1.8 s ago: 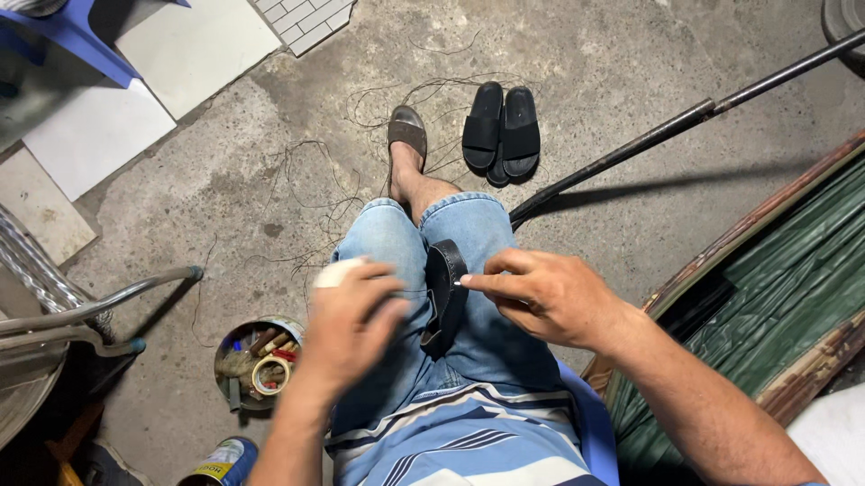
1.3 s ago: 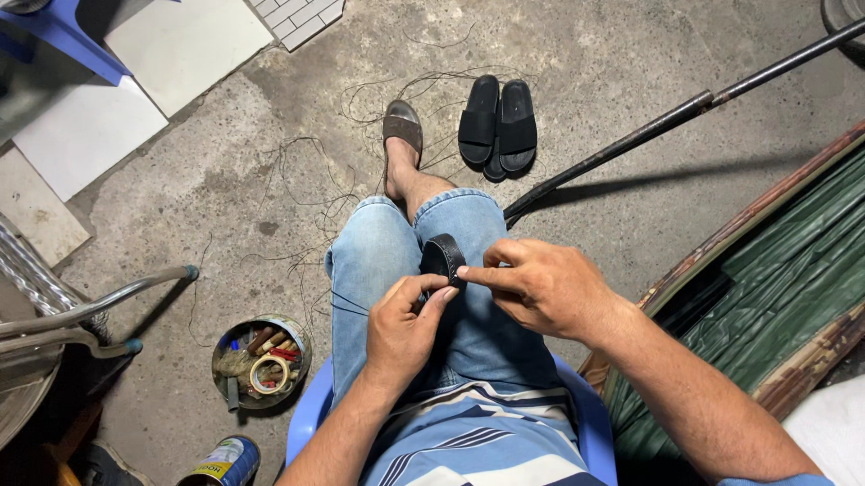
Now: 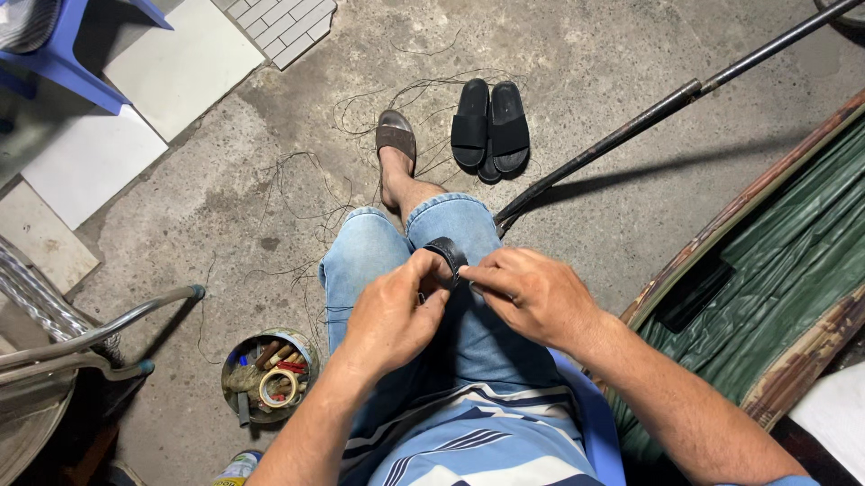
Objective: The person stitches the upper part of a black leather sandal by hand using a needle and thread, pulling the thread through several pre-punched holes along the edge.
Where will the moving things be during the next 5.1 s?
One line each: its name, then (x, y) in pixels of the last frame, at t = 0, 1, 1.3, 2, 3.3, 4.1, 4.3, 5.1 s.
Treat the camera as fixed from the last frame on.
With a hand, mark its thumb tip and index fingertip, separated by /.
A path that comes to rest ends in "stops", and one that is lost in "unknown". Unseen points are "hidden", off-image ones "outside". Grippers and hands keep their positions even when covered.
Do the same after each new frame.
black leather sandal: (445, 267) (436, 286) (431, 297) (438, 291) (430, 272) (435, 286) stops
stitching awl with brass-colored handle: (468, 278) (483, 281) (705, 182) (501, 275) hidden (470, 279) (472, 280) (489, 274)
black sewing thread: (338, 311) (434, 284) (442, 284) (461, 284) (346, 300) hidden hidden (457, 282)
left hand: (444, 293)/(447, 273) (421, 300)/(426, 268) (413, 307)/(423, 289) (430, 302)/(437, 284) (445, 287)/(442, 281) (425, 306)/(430, 304) (425, 274)/(427, 259) (424, 308)/(418, 275)
right hand: (475, 287)/(462, 277) (447, 287)/(442, 284) (731, 118)/(728, 113) (470, 282)/(469, 280) (482, 282)/(456, 279) (474, 284)/(461, 278) (471, 283)/(461, 276) (467, 285)/(463, 284)

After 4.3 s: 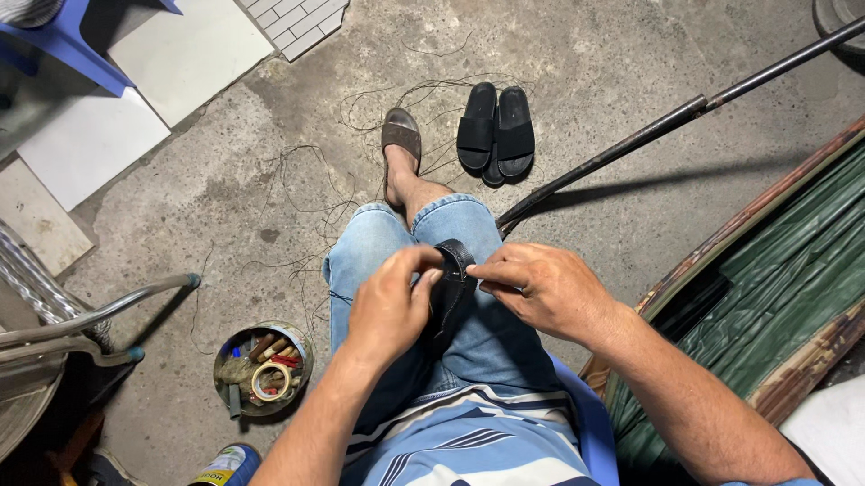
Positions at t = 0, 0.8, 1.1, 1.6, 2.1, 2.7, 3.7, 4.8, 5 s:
black leather sandal: (450, 288) (445, 288) (442, 272) (441, 293) (443, 293) (436, 299) (445, 261) (461, 288) (462, 284)
stitching awl with brass-colored handle: (484, 279) (501, 274) (457, 293) (587, 212) (509, 271) hidden hidden hidden hidden
black sewing thread: hidden (468, 281) (434, 295) (475, 270) (468, 277) (464, 266) (356, 289) (474, 258) (497, 252)
left hand: (437, 272)/(439, 256) (433, 306)/(427, 273) (432, 303)/(426, 263) (423, 310)/(431, 297) (459, 323)/(440, 273) (376, 259)/(393, 266) (462, 277)/(461, 271) (452, 281)/(465, 254) (454, 267)/(471, 248)
right hand: (483, 283)/(473, 275) (480, 284)/(475, 284) (448, 295)/(439, 290) (550, 216)/(565, 158) (475, 275)/(471, 277) (485, 255)/(469, 250) (489, 271)/(481, 276) (483, 274)/(468, 271) (558, 273)/(519, 245)

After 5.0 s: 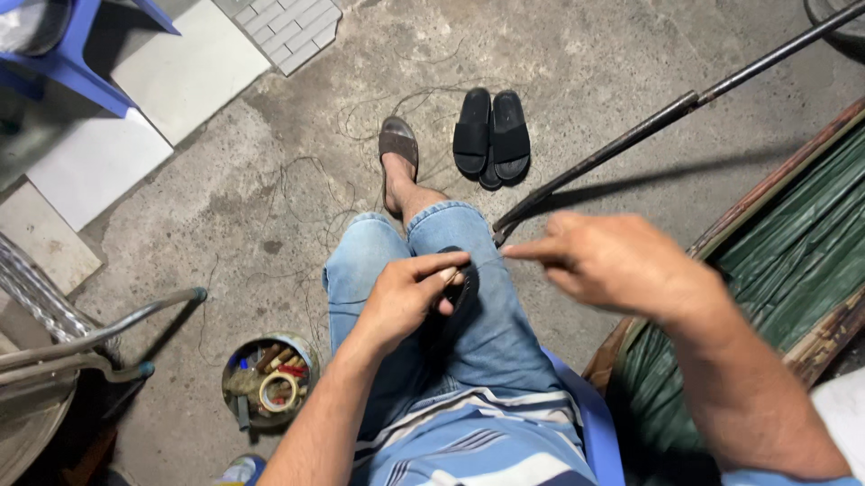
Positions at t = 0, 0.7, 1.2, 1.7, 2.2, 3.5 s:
black leather sandal: (457, 290) (433, 279) (435, 302) (431, 299) (469, 296) (439, 298)
stitching awl with brass-colored handle: hidden hidden hidden (628, 169) (530, 278) (497, 304)
black sewing thread: (489, 258) (432, 300) (462, 260) (547, 231) (483, 284) hidden
left hand: (450, 274)/(466, 255) (426, 295)/(420, 257) (414, 309)/(429, 301) (444, 324)/(432, 285) (463, 293)/(468, 280) (454, 326)/(440, 294)
right hand: (548, 276)/(510, 250) (441, 291)/(436, 288) (483, 273)/(470, 228) (602, 174)/(609, 157) (496, 287)/(500, 286) (466, 310)/(471, 310)

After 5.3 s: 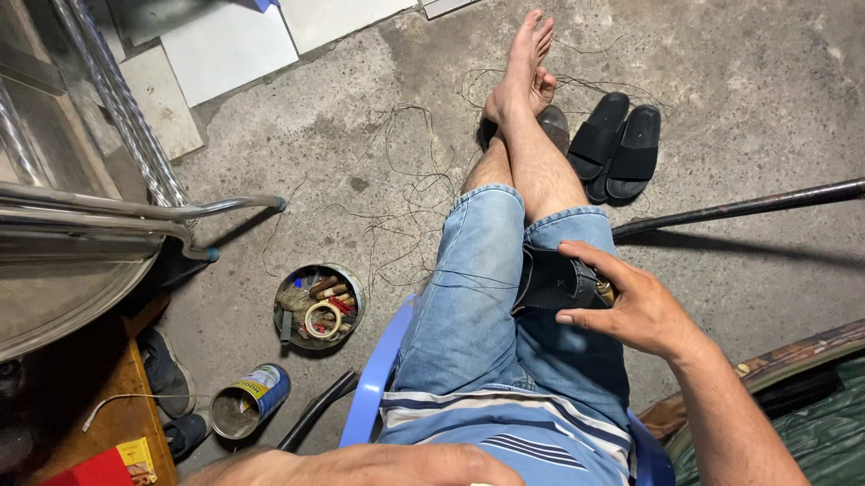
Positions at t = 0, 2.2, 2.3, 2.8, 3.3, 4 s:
black leather sandal: (554, 282) (561, 276) (561, 280) (564, 272) (566, 269) (579, 273)
stitching awl with brass-colored handle: (604, 289) (625, 313) (622, 317) (616, 307) (611, 297) (617, 307)
right hand: (564, 323)/(565, 250) (619, 316)/(593, 296) (618, 316)/(594, 294) (626, 317)/(601, 302) (613, 302)/(605, 297) (610, 310)/(599, 296)

